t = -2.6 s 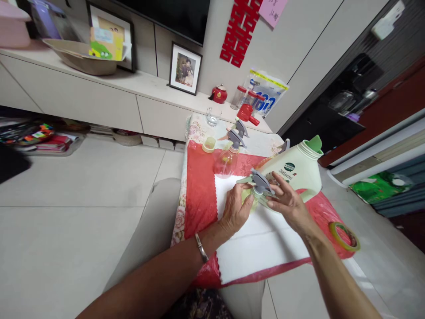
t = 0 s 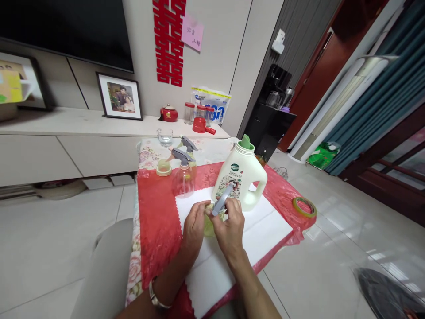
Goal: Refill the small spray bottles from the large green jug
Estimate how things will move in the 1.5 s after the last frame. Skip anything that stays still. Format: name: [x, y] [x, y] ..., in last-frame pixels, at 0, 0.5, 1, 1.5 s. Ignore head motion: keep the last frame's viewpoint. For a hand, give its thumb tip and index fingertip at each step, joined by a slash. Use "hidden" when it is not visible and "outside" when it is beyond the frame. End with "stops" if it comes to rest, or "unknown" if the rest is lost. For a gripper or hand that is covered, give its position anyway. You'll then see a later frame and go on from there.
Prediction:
yellow translucent spray bottle: [209, 222] [223, 224] [232, 219] [277, 214]
grey trigger spray head with pale green nozzle: [221, 201] [242, 192] [245, 188] [302, 194]
left hand: [204, 205]/[210, 202] [214, 204]/[231, 210] [222, 218]/[227, 206] [226, 222]/[231, 214]
right hand: [211, 207]/[216, 205] [232, 210]/[235, 193] [221, 226]/[247, 198] [268, 219]/[293, 195]

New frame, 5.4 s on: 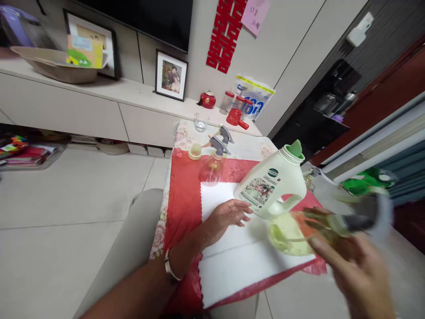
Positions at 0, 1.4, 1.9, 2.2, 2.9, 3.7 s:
yellow translucent spray bottle: [299, 232] [231, 206] [232, 205] [232, 204] [232, 201] [227, 196]
grey trigger spray head with pale green nozzle: [369, 214] [245, 182] [243, 184] [246, 187] [313, 185] [240, 226]
left hand: [246, 213]/[249, 207] [234, 211]/[232, 191] [234, 211]/[234, 190] [234, 211]/[231, 189] [232, 212]/[231, 188] [230, 206]/[223, 184]
right hand: [306, 237]/[316, 219] [235, 191]/[248, 175] [233, 196]/[245, 177] [239, 194]/[243, 177] [285, 184]/[296, 172] [250, 227]/[248, 217]

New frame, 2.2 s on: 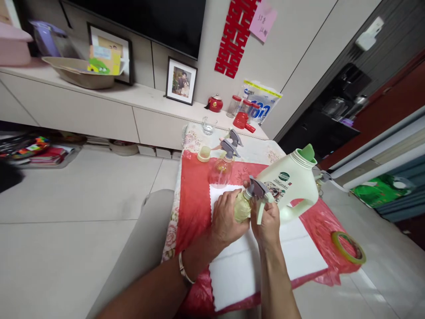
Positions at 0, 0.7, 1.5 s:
yellow translucent spray bottle: [242, 206] [242, 204] [237, 199]
grey trigger spray head with pale green nozzle: [257, 191] [330, 190] [250, 230]
left hand: [244, 214]/[242, 192] [242, 215]/[241, 190] [239, 209]/[234, 186]
right hand: [250, 197]/[253, 181] [300, 188]/[311, 177] [260, 231]/[258, 221]

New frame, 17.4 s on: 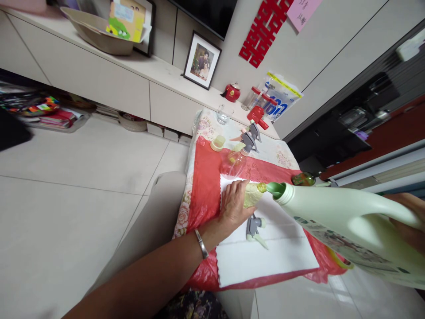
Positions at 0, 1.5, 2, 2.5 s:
large pale green detergent jug: hidden hidden [338, 227] [331, 183]
left hand: [251, 206]/[250, 184] [252, 206]/[250, 183] [251, 206]/[249, 182] [238, 180]/[244, 179]

